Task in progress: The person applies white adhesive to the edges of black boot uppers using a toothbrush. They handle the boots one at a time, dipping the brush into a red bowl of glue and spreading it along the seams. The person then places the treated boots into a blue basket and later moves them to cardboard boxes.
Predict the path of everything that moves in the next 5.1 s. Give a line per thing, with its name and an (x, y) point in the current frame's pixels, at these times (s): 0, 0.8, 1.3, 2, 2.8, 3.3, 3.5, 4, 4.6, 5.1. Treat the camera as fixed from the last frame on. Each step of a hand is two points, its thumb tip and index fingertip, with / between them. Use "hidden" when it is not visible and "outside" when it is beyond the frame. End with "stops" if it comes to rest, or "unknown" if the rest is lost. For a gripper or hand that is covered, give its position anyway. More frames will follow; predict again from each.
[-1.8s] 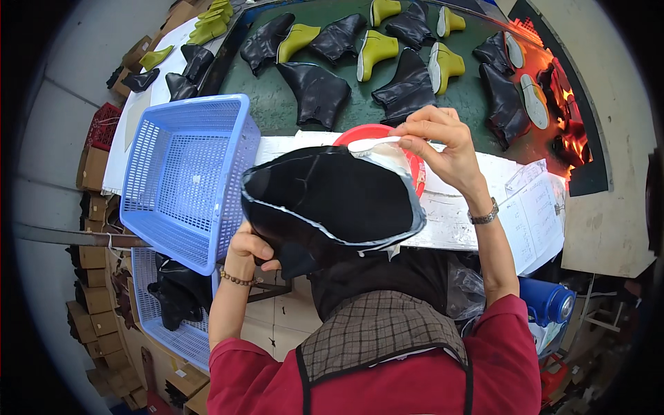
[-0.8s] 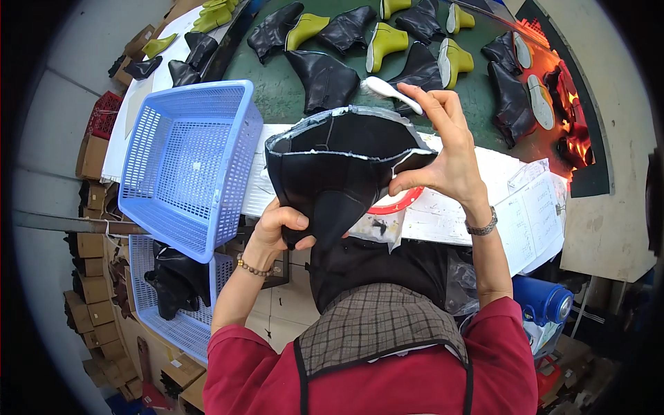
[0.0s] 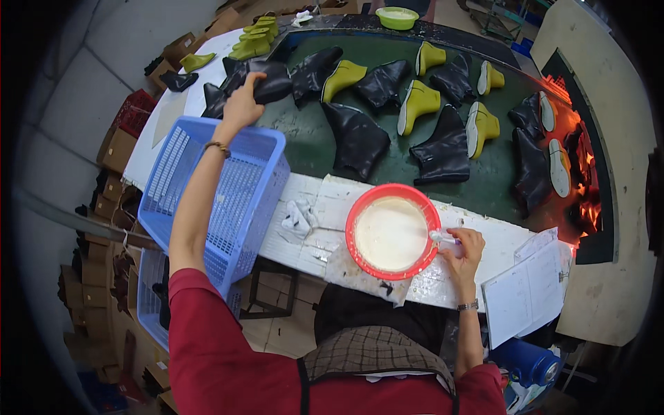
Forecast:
black boot upper: (261, 81) (297, 122) stops
white and purple toothbrush: (447, 240) (445, 231) (445, 231) (467, 216) (333, 270) (375, 236) (345, 254) (455, 241) (457, 248) (457, 248)
crumpled white rag: (299, 218) (299, 218) (299, 218) (315, 229) (308, 231) (315, 208) (314, 226) (306, 192) (298, 207) (298, 207)
left hand: (258, 107)/(261, 77) (312, 192)/(316, 179) (307, 228)/(305, 226) (298, 223)/(315, 217) (300, 196)/(300, 226) (290, 180)/(316, 189) (299, 197)/(316, 218) (321, 190)/(308, 176) (265, 108)/(257, 89) (362, 155)/(363, 136)
right hand: (437, 250)/(453, 234) (482, 208)/(485, 201) (458, 214)/(458, 209) (463, 236)/(459, 234) (335, 266)/(330, 288) (376, 260)/(381, 259) (348, 271)/(356, 271) (464, 254)/(464, 246) outside/(497, 414) outside

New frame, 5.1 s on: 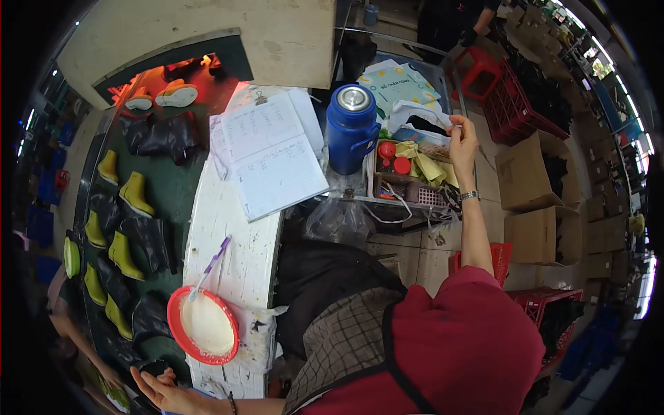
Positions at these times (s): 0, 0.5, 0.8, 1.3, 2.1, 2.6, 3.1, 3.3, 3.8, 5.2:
left hand: (140, 373)/(132, 366) (134, 341)/(128, 334) (136, 333)/(130, 326) (130, 329)/(120, 322) (137, 338)/(124, 332) (143, 346)/(147, 325) (114, 405)/(90, 386) unknown
right hand: (458, 128)/(452, 119) (444, 129)/(438, 113) (439, 127)/(431, 114) (451, 149)/(449, 139) (450, 145)/(453, 131) (181, 299)/(187, 293) (83, 375)/(89, 369) unknown

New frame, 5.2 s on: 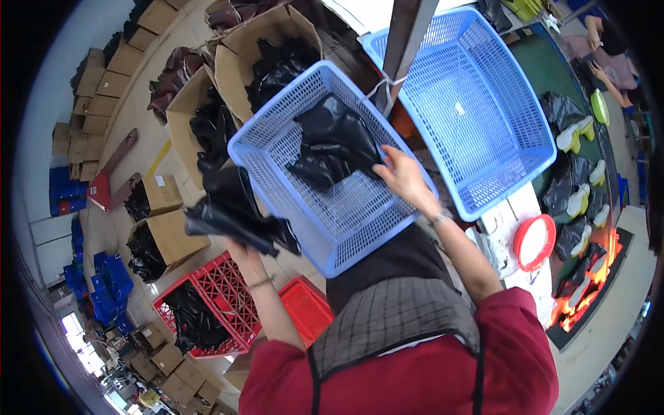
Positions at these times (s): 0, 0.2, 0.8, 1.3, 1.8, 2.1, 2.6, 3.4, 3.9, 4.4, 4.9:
blue plastic basket: (330, 171) (330, 171) (330, 171) (330, 171) (330, 171) (330, 171) (330, 171) (330, 171) (332, 168) (242, 203) (162, 227)
bunch of black boot uppers: (239, 213) (255, 230) (238, 190) (260, 179) (268, 185) (278, 180) (262, 170) (280, 185) (295, 177) (220, 227) (162, 255)
bunch of black boot uppers: (334, 140) (323, 142) (355, 139) (364, 179) (354, 188) (356, 199) (354, 178) (352, 193) (357, 190) (263, 216) (164, 230)
left hand: (222, 227)/(232, 206) (236, 247)/(252, 219) (218, 201)/(242, 180) (247, 177)/(267, 171) (280, 172)/(297, 167) (290, 165)/(308, 162) (256, 164)/(274, 160) (271, 184)/(276, 170) (288, 207)/(287, 201) (228, 266)/(227, 261) (170, 279)/(167, 276)
right hand: (377, 168)/(385, 147) (350, 161)/(368, 132) (377, 169)/(397, 131) (365, 217)/(393, 200) (342, 215)/(371, 196) (341, 228)/(372, 207) (339, 215)/(377, 199) (390, 215)/(392, 209) (394, 222)/(398, 220) (307, 242)/(310, 248) (190, 235)/(195, 234)

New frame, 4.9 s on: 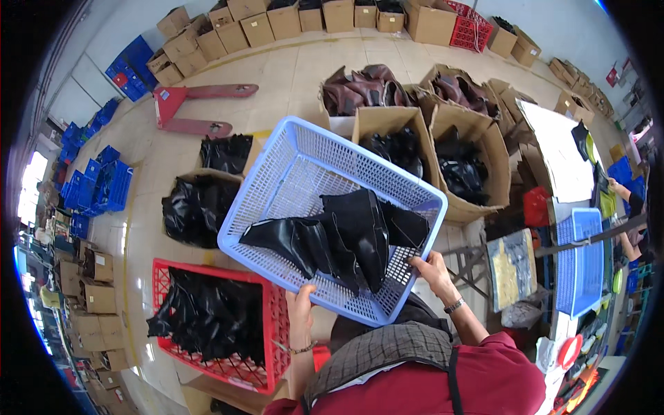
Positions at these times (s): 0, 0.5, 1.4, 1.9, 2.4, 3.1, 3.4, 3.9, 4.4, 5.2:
blue plastic basket: (334, 218) (244, 138) (297, 22) (338, 6) (415, 3) (474, 6) (498, 15) (517, 23) (535, 29) (537, 34)
bunch of black boot uppers: (299, 245) (223, 154) (280, 21) (323, 1) outside outside outside (512, 7) (528, 12) (526, 14)
bunch of black boot uppers: (371, 230) (266, 117) (309, 12) outside outside outside (498, 2) (518, 10) (533, 16) (529, 18)
left hand: (312, 286)/(306, 279) (238, 187)/(236, 186) (275, 28)/(275, 29) (316, 9)/(316, 11) outside (461, 0)/(460, 1) (487, 11)/(486, 13) (507, 20)/(507, 22) (525, 29)/(526, 31) (529, 38)/(530, 41)
right hand: (411, 260)/(411, 261) (303, 126)/(310, 133) (323, 24)/(325, 31) (355, 3)/(355, 8) (419, 4)/(417, 6) (479, 5)/(484, 8) (504, 14)/(505, 16) (523, 18)/(523, 19) (538, 24)/(539, 25) (531, 19)/(532, 19)

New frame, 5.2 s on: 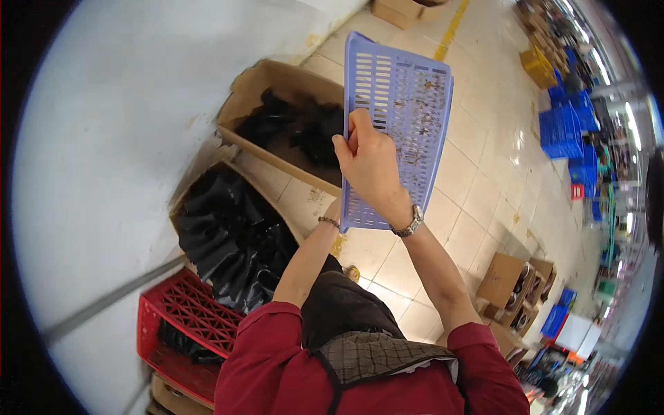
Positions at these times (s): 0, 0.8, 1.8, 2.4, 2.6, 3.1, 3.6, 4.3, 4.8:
blue plastic basket: (396, 135) (384, 371) outside outside outside outside outside outside outside
left hand: (363, 191)/(370, 189) (378, 342)/(378, 345) outside outside outside outside outside outside outside
right hand: (340, 138)/(353, 132) outside outside outside outside outside outside outside outside

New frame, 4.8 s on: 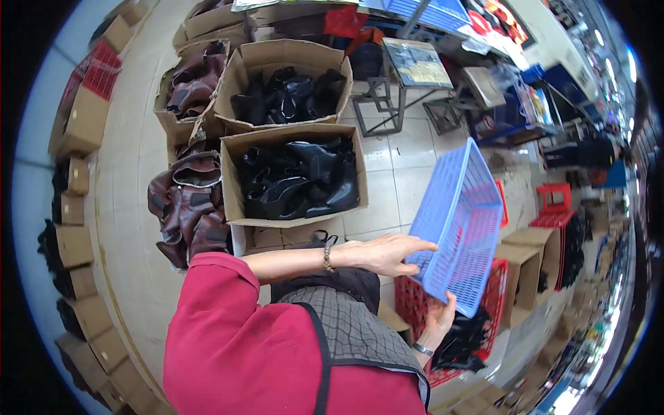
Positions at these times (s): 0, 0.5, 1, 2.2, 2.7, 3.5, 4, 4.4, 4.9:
blue plastic basket: (459, 228) (522, 77) outside outside stops
pair of black boot uppers: hidden hidden hidden (319, 93) (315, 71) outside outside stops
left hand: (415, 269)/(436, 244) (404, 159)/(403, 144) (331, 99)/(325, 102) (319, 89)/(318, 93) (315, 86)/(310, 97) outside outside outside outside
right hand: (449, 293)/(447, 288) (538, 138)/(535, 140) (504, 14)/(503, 16) (381, 66)/(380, 69) (346, 49)/(342, 45) (434, 42)/(431, 40) (446, 30)/(444, 35) outside outside

